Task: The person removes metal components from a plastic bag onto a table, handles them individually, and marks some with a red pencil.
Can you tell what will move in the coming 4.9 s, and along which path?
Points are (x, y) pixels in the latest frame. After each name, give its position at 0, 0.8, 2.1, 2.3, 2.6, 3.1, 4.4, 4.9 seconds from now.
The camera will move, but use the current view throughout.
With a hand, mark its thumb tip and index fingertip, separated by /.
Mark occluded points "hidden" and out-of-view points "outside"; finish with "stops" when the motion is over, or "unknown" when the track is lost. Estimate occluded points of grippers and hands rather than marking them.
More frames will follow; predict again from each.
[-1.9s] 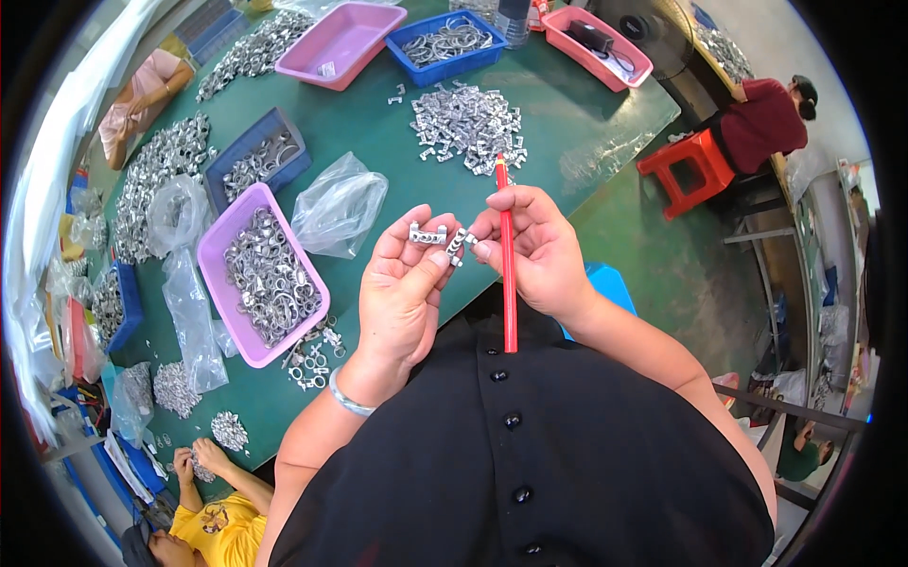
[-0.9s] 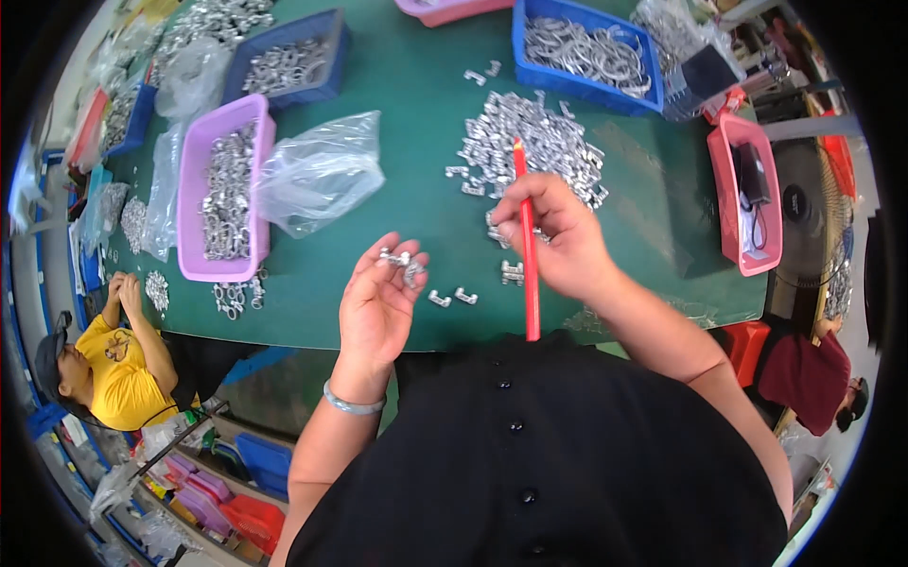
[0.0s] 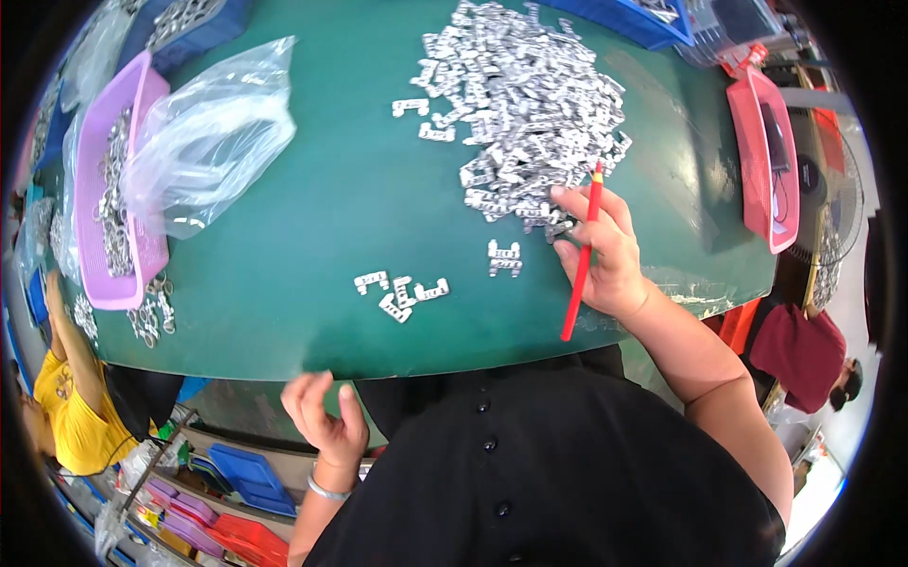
red pencil: (583, 255) (548, 286) (473, 301) (475, 310) (486, 346) (562, 344) (572, 353) (563, 353)
small metal bracket: (372, 282) (372, 282) (377, 278) (371, 280) (431, 363) (506, 360) (529, 361) (533, 369)
left hand: (343, 388)/(331, 378) (471, 357)/(473, 343) (365, 266)/(367, 251) (355, 268)/(355, 260) (415, 338)/(429, 329) (471, 341)/(488, 335) (499, 347)/(528, 307) (475, 341)/(536, 330)
right hand: (561, 240)/(574, 229) (533, 282)/(534, 286) (467, 289)/(455, 290) (468, 299)/(457, 296) (459, 342)/(459, 330) (521, 332)/(537, 309) (547, 341)/(570, 323) (544, 340)/(561, 329)

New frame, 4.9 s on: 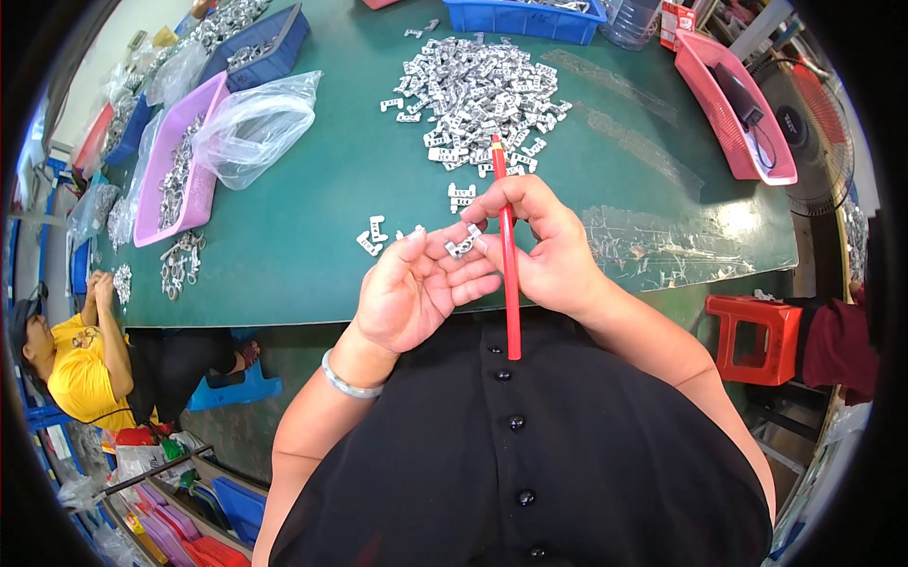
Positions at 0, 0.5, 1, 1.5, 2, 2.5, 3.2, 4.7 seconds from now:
red pencil: (508, 248) (453, 282) (455, 214) (444, 244) (403, 237) (397, 225) (399, 234) (418, 256)
small metal bracket: (464, 244) (419, 284) (352, 262) (365, 271) (358, 268) (359, 269) hidden hidden
small metal bracket: (367, 244) (367, 244) (367, 244) (371, 251) (373, 254) (377, 250) (324, 278) hidden
small metal bracket: (409, 237) (409, 237) (409, 237) (411, 240) hidden hidden (357, 249) (355, 264)
left hand: (413, 230)/(474, 223) (401, 286)/(408, 280) (368, 256)/(356, 228) (375, 263)/(360, 246) (375, 264)/(355, 253) (371, 261)/(358, 260) (320, 289)/(314, 288) (344, 274)/(347, 265)
right hand: (487, 239)/(489, 205) (428, 270)/(427, 248) (412, 205)/(412, 193) (433, 250)/(420, 233) (398, 235)/(383, 226) (396, 236)/(378, 216) (386, 243)/(374, 236) (382, 256)/(381, 230)

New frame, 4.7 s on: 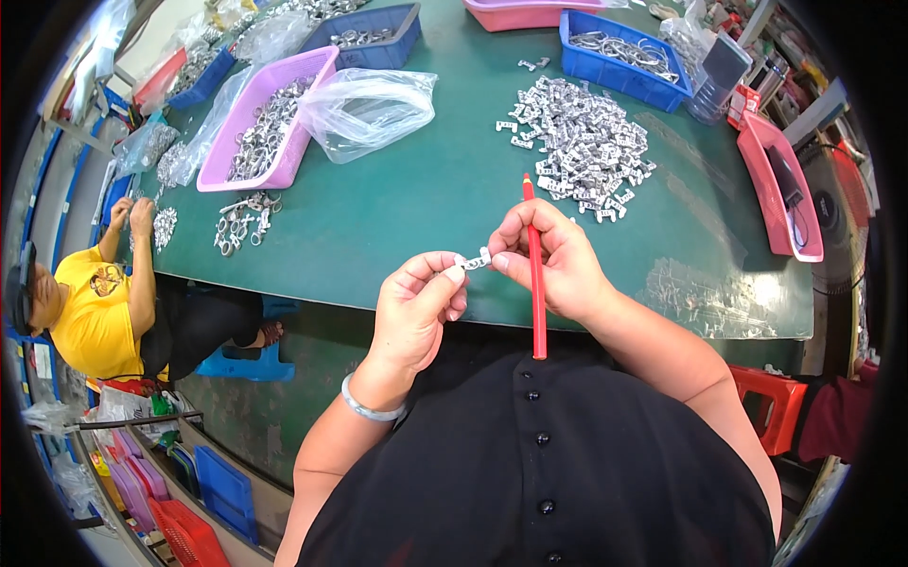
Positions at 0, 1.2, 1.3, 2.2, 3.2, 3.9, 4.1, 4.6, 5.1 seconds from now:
red pencil: (535, 266) (611, 267) (614, 266) (635, 258) (625, 271) (639, 273) (642, 274) (670, 263) (645, 296)
small metal bracket: hidden (530, 269) (533, 269) (548, 268) (554, 267) (557, 275) (558, 277) (575, 272) (578, 266)
small metal bracket: (475, 261) (557, 255) (561, 253) (581, 252) (590, 240) (598, 246) (599, 247) (659, 239) (671, 249)
left hand: (455, 269)/(458, 261) (527, 250)/(534, 251) (529, 250)/(536, 250) (549, 242)/(553, 258) (553, 231)/(563, 255) unknown
right hand: (500, 260)/(506, 236) (572, 247)/(581, 234) (576, 246)/(584, 234) (596, 237)/(602, 231) (599, 250)/(607, 235) (610, 243)/(607, 230) (612, 245)/(608, 232) (671, 252)/(672, 242) (619, 280)/(628, 270)

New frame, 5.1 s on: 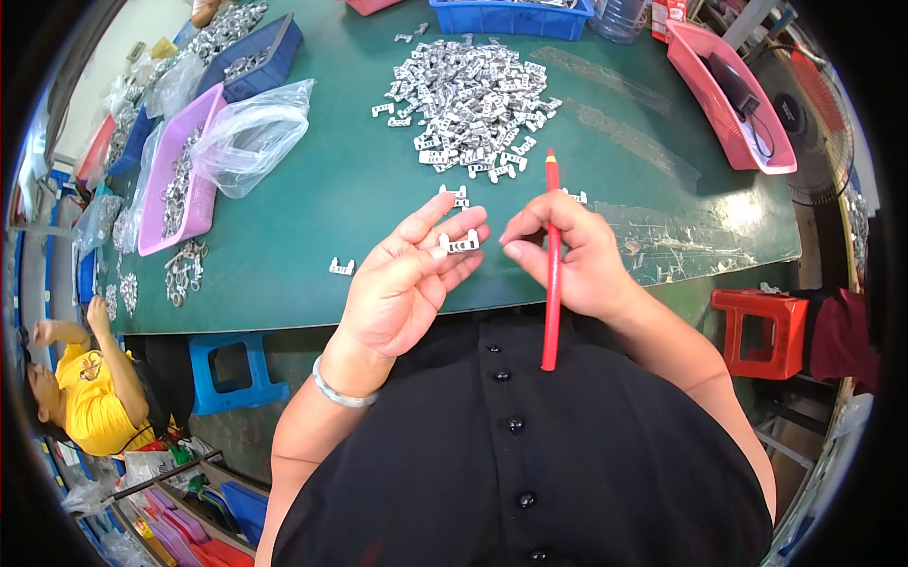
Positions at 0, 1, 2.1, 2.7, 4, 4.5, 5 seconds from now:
red pencil: (552, 259) (527, 256) (601, 197) (494, 184) (488, 180) (490, 184) (484, 189)
small metal bracket: (454, 206) (454, 206) (454, 206) (454, 206) (426, 219) (426, 224) (427, 228)
left hand: (436, 237)/(456, 199) (433, 242)/(451, 224) (371, 265)/(366, 237) (359, 238)/(368, 226) (401, 219)/(414, 220) (395, 234)/(417, 233) (399, 234)/(422, 244)
right hand: (515, 247)/(523, 234) (489, 241)/(502, 229) (577, 179)/(597, 174) (519, 182)/(495, 165) (460, 223)/(457, 226) (454, 221)/(452, 225) (450, 222)/(453, 229)

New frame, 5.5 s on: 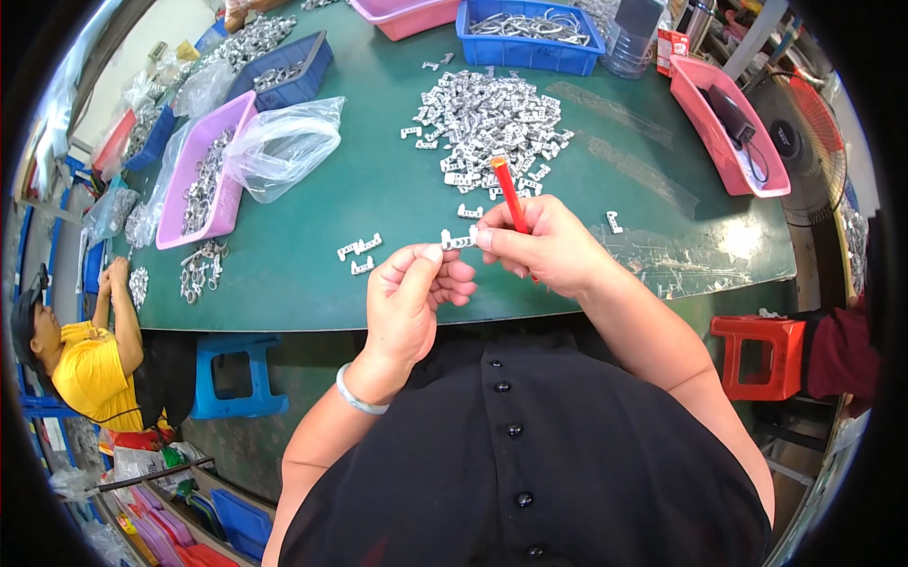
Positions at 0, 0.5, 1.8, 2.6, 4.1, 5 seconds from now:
red pencil: (512, 206) (512, 220) (528, 209) (527, 207) (523, 241) (468, 219)
small metal bracket: (458, 241) (461, 233) (470, 243) (472, 249) (473, 265) hidden
left hand: (431, 248)/(452, 253) (438, 257)/(434, 230) (447, 247)/(472, 229) (451, 253)/(473, 230) (473, 275)/(464, 258) (369, 261)/(327, 215)
right hand: (480, 236)/(482, 245) (481, 240)/(486, 240) (493, 234)/(492, 235) (494, 237)/(494, 243) (495, 264)/(494, 256) (482, 223)/(485, 213)

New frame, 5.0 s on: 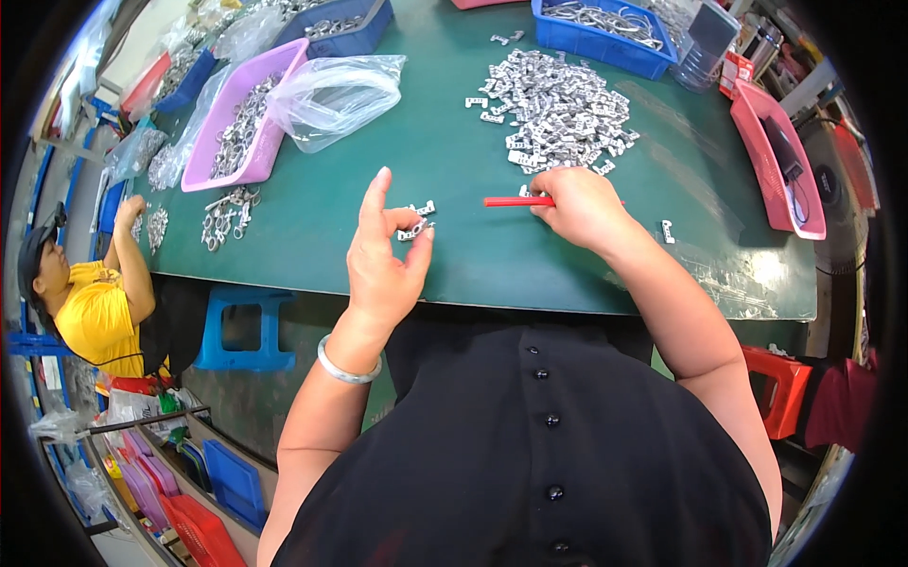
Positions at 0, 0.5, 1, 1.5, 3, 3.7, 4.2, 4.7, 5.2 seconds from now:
red pencil: (525, 201) (528, 201) (507, 385) (579, 428) (628, 177) (648, 190) (630, 199) stops
clear plastic bag: (333, 99) (333, 99) (333, 99) (333, 99) (363, 98) stops
small metal bracket: (411, 231) (411, 231) (424, 210) (403, 194) hidden hidden hidden hidden hidden
small metal bracket: (528, 191) (521, 216) (501, 282) hidden hidden hidden hidden hidden hidden
left hand: (421, 229)/(385, 173) (389, 226)/(392, 202) (424, 218)/(412, 208) (402, 202)/(394, 193) (348, 130)/(355, 108) (570, 207)/(569, 210) (544, 222)/(541, 230) (532, 205)/(549, 217) (537, 204)/(546, 215)
right hand: (540, 208)/(543, 198) (549, 204)/(548, 201) (563, 329)/(559, 306) (575, 413)/(601, 406) (619, 203)/(619, 202) (604, 194)/(591, 192) (589, 213)/(582, 222) (590, 204)/(584, 215) (585, 203)/(582, 215)

